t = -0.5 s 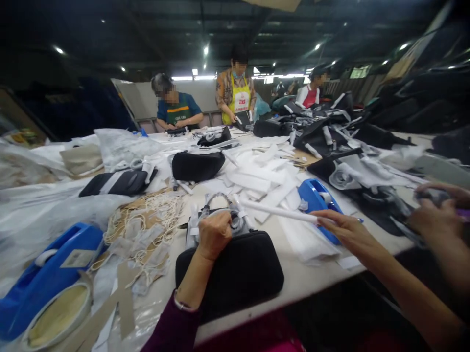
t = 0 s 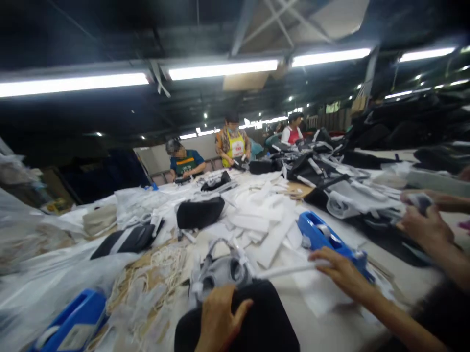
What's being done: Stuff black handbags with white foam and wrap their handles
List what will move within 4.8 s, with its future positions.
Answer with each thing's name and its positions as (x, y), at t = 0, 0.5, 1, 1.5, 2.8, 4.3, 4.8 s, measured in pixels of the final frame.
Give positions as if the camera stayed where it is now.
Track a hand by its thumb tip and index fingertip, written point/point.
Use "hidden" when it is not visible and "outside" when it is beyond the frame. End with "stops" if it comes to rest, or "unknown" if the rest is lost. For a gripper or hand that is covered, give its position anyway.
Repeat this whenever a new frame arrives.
black handbag with grey handles: (235, 318) (226, 307) (233, 332) (231, 327) (240, 325) hidden hidden
left hand: (244, 297)/(237, 291) (246, 299)/(237, 294) (253, 303)/(238, 299) (240, 292)/(241, 299) (226, 255)/(229, 255) unknown
right hand: (315, 262)/(309, 261) (265, 288)/(262, 293) (265, 297)/(256, 273) (262, 281)/(254, 271) unknown

